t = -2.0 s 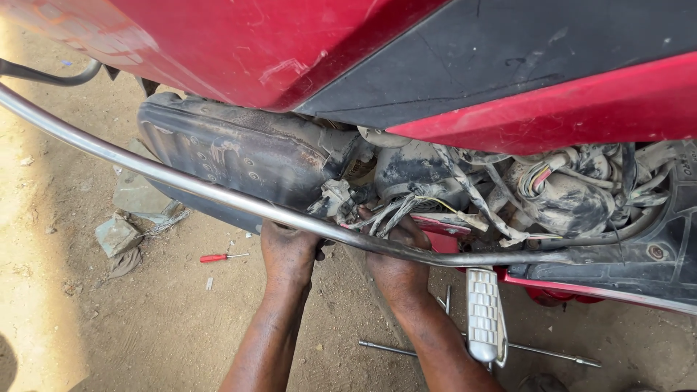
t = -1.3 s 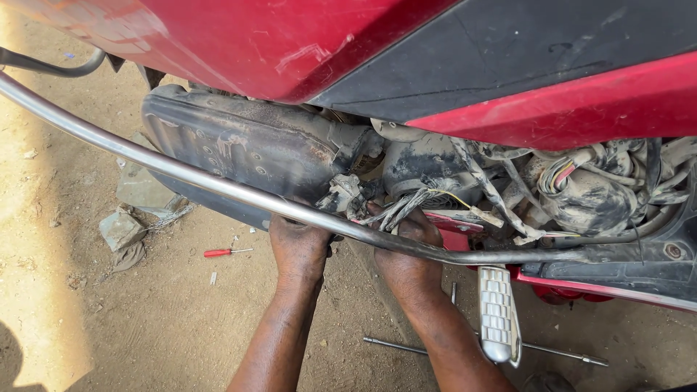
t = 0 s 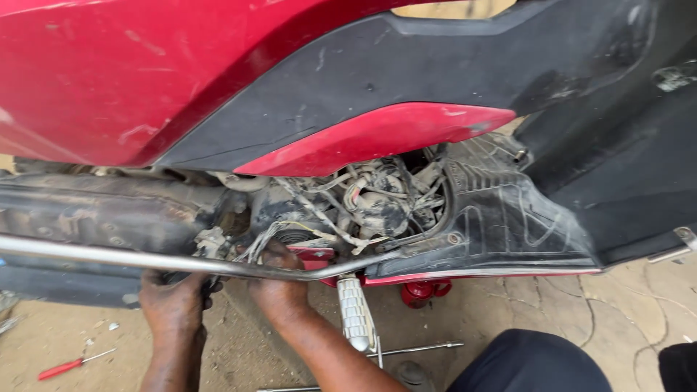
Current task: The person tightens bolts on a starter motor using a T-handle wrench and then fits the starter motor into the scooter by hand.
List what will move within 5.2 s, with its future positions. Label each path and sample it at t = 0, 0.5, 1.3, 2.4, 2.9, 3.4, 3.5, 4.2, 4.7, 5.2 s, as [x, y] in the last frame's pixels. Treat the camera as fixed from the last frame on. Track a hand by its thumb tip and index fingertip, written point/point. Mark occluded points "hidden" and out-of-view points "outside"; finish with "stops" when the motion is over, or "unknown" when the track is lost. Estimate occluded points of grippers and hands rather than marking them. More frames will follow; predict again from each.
right hand: [250, 264]/[242, 250] [242, 269]/[243, 256] [254, 262]/[244, 251] [251, 261]/[249, 250] [252, 260]/[263, 262] [247, 260]/[264, 267] [245, 260]/[261, 264] [242, 261]/[249, 249] [243, 259]/[256, 255] [248, 258]/[257, 253]

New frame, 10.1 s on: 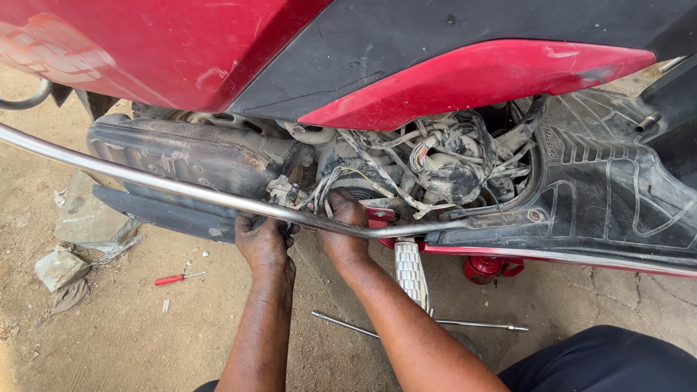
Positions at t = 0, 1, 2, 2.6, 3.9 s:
black and silver starter motor: [278, 200] [277, 201] [277, 203] [275, 201] [353, 255]
left hand: [278, 210]/[261, 207] [279, 212]/[261, 207] [278, 214]/[261, 207] [280, 213]/[258, 211] [336, 269]/[310, 246]
right hand: [311, 206]/[322, 207] [308, 207]/[320, 207] [308, 213]/[323, 206] [325, 217]/[325, 207] [349, 338]/[348, 319]

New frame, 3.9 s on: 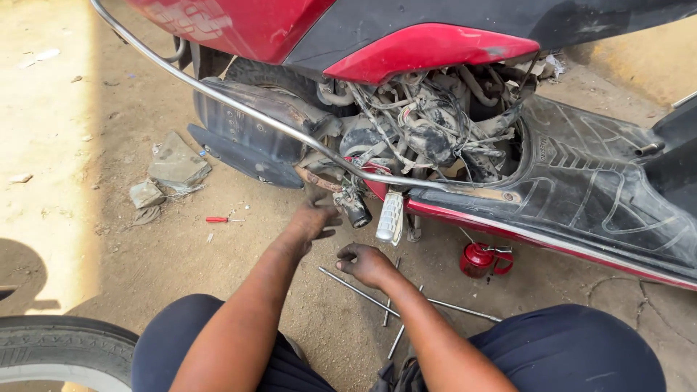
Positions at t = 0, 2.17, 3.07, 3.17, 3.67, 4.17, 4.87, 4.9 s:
black and silver starter motor: [353, 207] hidden [358, 203] [358, 202] [343, 229] [336, 224] [332, 215] [333, 215]
right hand: [335, 267]/[338, 257] [650, 315]/[647, 315] [466, 282]/[475, 269] [456, 276]/[467, 264] [437, 276]/[453, 270] [372, 230]/[375, 234] [371, 218]/[374, 215] [371, 218]/[374, 215]

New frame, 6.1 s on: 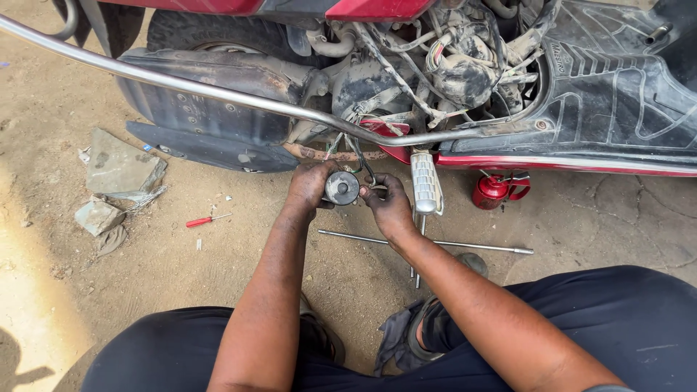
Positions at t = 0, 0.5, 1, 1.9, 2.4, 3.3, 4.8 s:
black and silver starter motor: [342, 187] [314, 147] [296, 115] [301, 116] [295, 97] [298, 70] [306, 80]
left hand: [334, 163]/[337, 172] [308, 123]/[300, 113] [307, 114]/[282, 96] [285, 92]/[295, 105] [294, 77]/[284, 85] [306, 53]/[289, 51] outside
right hand: [362, 191]/[369, 182] [336, 140]/[341, 130] [325, 124]/[327, 110] [323, 112]/[321, 70] [330, 71]/[335, 59] [308, 73]/[331, 57] [288, 84]/[303, 84]

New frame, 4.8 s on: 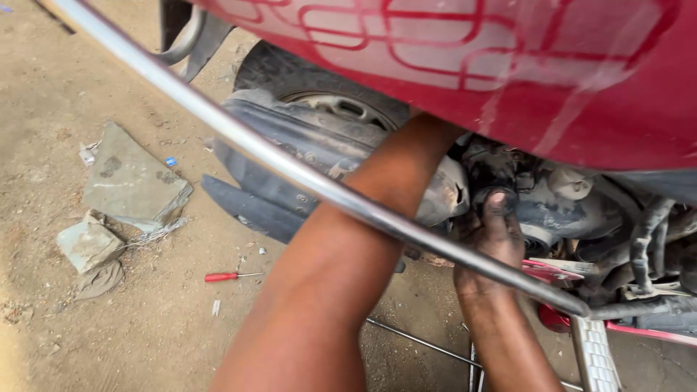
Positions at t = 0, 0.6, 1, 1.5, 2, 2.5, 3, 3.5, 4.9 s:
black and silver starter motor: [493, 181] [486, 171] [489, 174] [484, 186] [491, 197] [489, 196] [495, 198] hidden hidden
left hand: [499, 74]/[479, 44] [484, 83]/[459, 53] [476, 95]/[464, 67] [506, 199]/[470, 143] [496, 206]/[473, 167] [500, 199]/[468, 177] [493, 192]/[484, 165] [490, 183]/[481, 171] [482, 163]/[466, 142]
right hand: [496, 196]/[492, 187] [487, 173]/[479, 176] [484, 172]/[478, 169] [484, 194]/[492, 169] [490, 216]/[514, 166] [491, 213]/[509, 171] [512, 201]/[515, 172] [505, 179]/[487, 170] [407, 314]/[407, 272]

